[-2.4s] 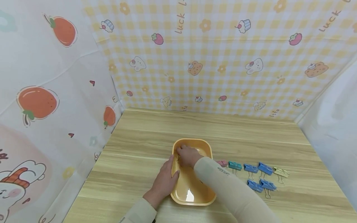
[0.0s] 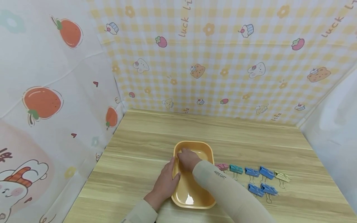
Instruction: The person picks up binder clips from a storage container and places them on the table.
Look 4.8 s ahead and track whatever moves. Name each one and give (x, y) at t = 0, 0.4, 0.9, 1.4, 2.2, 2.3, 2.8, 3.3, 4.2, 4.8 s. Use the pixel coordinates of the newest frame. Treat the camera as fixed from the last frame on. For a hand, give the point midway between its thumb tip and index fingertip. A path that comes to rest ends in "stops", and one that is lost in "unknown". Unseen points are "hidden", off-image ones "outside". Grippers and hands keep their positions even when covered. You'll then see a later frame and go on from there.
right hand: (180, 162) (180, 163) (181, 163) (181, 161) (182, 158) (183, 158) (187, 156) (192, 155) (207, 155) (217, 160)

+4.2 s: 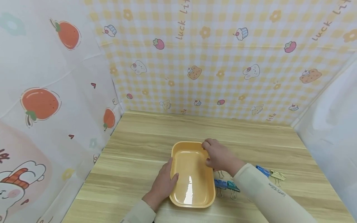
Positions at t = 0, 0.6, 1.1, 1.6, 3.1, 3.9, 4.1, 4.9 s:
right hand: (205, 155) (214, 159) (229, 158) (242, 159) (270, 176) (273, 183) (274, 183) (275, 188)

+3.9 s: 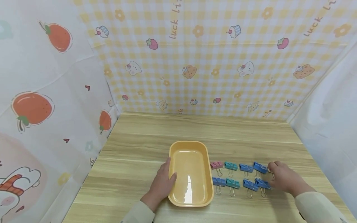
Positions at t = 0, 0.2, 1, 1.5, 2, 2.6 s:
right hand: (270, 179) (271, 179) (272, 184) (271, 186) stops

